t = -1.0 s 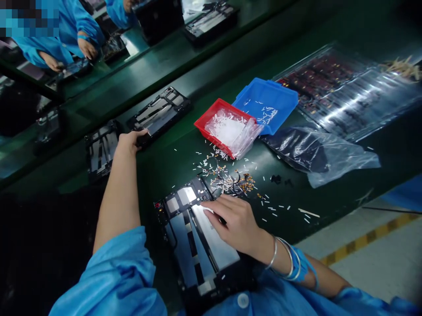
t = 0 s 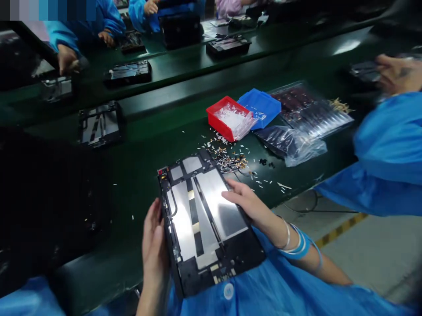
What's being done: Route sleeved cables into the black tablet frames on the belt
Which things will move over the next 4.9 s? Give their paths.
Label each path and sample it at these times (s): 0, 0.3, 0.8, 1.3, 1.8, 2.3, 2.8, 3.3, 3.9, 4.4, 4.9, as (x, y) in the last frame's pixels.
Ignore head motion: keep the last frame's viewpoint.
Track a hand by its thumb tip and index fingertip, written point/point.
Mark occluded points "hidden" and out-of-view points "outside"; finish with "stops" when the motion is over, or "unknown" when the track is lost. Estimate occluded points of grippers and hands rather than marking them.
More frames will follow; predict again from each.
thin black sleeved cable: hidden (243, 173) (241, 170) (236, 166) (228, 159) (215, 156) (204, 154) (206, 151) (183, 209) (176, 213) (177, 212)
left hand: (156, 222)/(150, 205) (182, 217)/(165, 199) (173, 197)/(161, 174) (228, 169)/(236, 156) (227, 164)/(227, 176) (210, 162)/(221, 164) (206, 157)/(207, 143) (202, 154)/(196, 130) (145, 209)/(143, 183) (171, 246)/(175, 225) (175, 242)/(176, 224)
right hand: (219, 192)/(210, 181) (249, 177)/(246, 178) (255, 175)/(252, 178) (272, 159)/(268, 162) (239, 157)/(230, 160) (219, 149)/(216, 153) (205, 157)/(201, 159) (227, 126)/(218, 122) (182, 196)/(181, 198) (172, 203)/(173, 200) (175, 200)/(177, 200)

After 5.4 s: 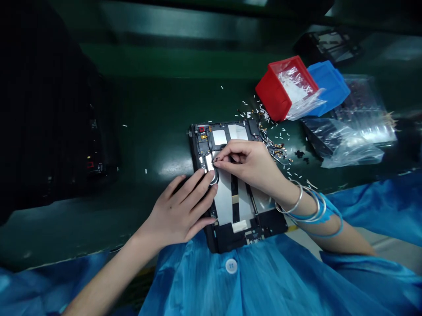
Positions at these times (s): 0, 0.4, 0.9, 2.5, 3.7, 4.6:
thin black sleeved cable: (216, 176) (216, 173) (215, 163) hidden hidden hidden
thin black sleeved cable: hidden hidden hidden hidden (292, 164) (288, 152)
left hand: (214, 215)/(216, 188) (218, 216)/(219, 188) (224, 208)/(222, 183) (270, 101)/(278, 80) (287, 200)/(292, 177) (279, 155)/(287, 153)
right hand: (215, 163)/(215, 163) (215, 162)/(214, 165) (215, 155)/(214, 151) (323, 162)/(314, 162) (303, 166)/(292, 161) (286, 163)/(281, 165)

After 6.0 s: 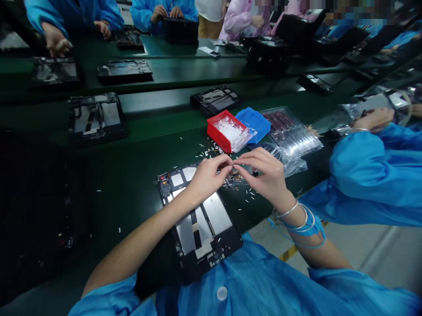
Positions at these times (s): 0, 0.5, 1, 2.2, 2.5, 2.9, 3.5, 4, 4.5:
thin black sleeved cable: (233, 167) (216, 147) (216, 153) (173, 216) (174, 213) (175, 212) (175, 206) (174, 204) (172, 200)
left hand: (231, 168)/(235, 171) (212, 155)/(212, 147) (214, 156)/(215, 135) (166, 248)/(169, 228) (167, 244)/(170, 227) (176, 246)/(176, 223) (181, 247)/(180, 223) (183, 244)/(182, 222) (182, 230)/(181, 209)
right hand: (236, 165)/(233, 166) (226, 141)/(220, 141) (240, 134)/(231, 131) (171, 207)/(173, 203) (172, 202)/(176, 201) (173, 200)/(175, 199) (175, 198)/(175, 198) (173, 196)/(174, 196) (177, 189)/(174, 180)

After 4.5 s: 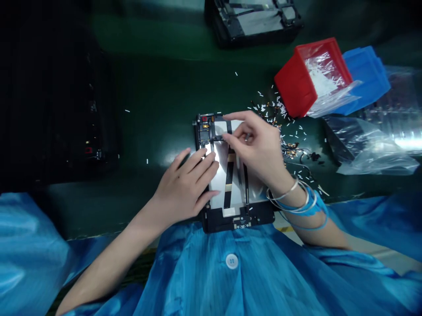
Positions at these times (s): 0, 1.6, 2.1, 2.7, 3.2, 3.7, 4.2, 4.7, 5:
black tablet frame with silver panels: (256, 18) (256, 18) (256, 18) (256, 18) (256, 18) (256, 18) (256, 18) (256, 18) (229, 36)
thin black sleeved cable: hidden (307, 159) (307, 178) hidden hidden (297, 173) (309, 174) (285, 171) (294, 164)
left hand: (219, 186)/(220, 164) (259, 86)/(279, 47) (288, 197)/(300, 181) (284, 210)/(295, 187) (286, 208)/(292, 186) (284, 210)/(292, 185) (297, 196)/(302, 179) unknown
right hand: (225, 137)/(222, 124) (318, 170)/(314, 170) (310, 184)/(303, 186) (322, 164)/(319, 166) (323, 166)/(316, 167) (304, 177)/(296, 170) (313, 180)/(302, 171) (295, 177)/(289, 183) (302, 169)/(297, 177)

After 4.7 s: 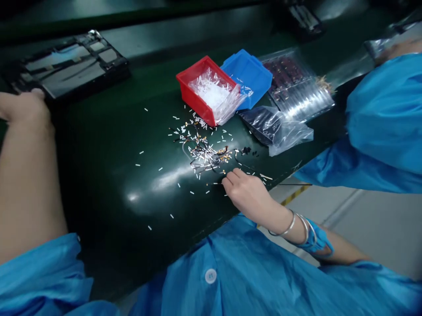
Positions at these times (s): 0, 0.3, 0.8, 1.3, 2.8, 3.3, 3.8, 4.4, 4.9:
black tablet frame with silver panels: (69, 67) (84, 89) (101, 113) (146, 177) (159, 179) stops
thin black sleeved cable: (222, 180) (222, 173) (228, 168) (187, 202) (169, 162) (132, 217) (115, 201) (115, 198) (120, 193)
right hand: (230, 183)/(228, 190) (229, 176)/(229, 183) (236, 167)/(233, 174) (195, 191)/(189, 199) (190, 125)/(175, 114) (125, 204)/(130, 196) (111, 193)/(110, 186) (108, 185)/(112, 185) (112, 183)/(116, 183)

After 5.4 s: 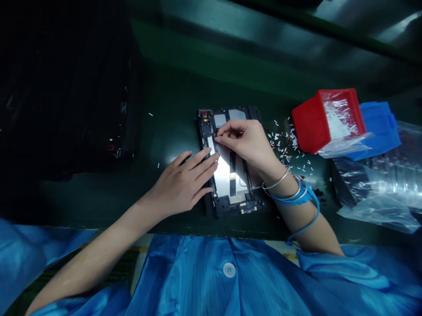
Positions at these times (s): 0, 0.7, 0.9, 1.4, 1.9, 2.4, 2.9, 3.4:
black tablet frame with silver panels: (232, 162) (232, 162) (232, 162) (231, 100) (254, 71) (288, 26) stops
thin black sleeved cable: hidden hidden hidden (297, 173) (312, 201) (310, 203) (315, 209) (297, 202)
left hand: (211, 184)/(219, 165) (216, 172)/(221, 156) (205, 180)/(207, 156) (211, 115)/(207, 97) unknown
right hand: (216, 139)/(216, 139) (230, 132)/(227, 121) (271, 165)/(273, 160) (309, 176)/(292, 169) (325, 214)/(321, 215) (317, 222)/(312, 225) (343, 211)/(331, 204) (341, 215)/(331, 211)

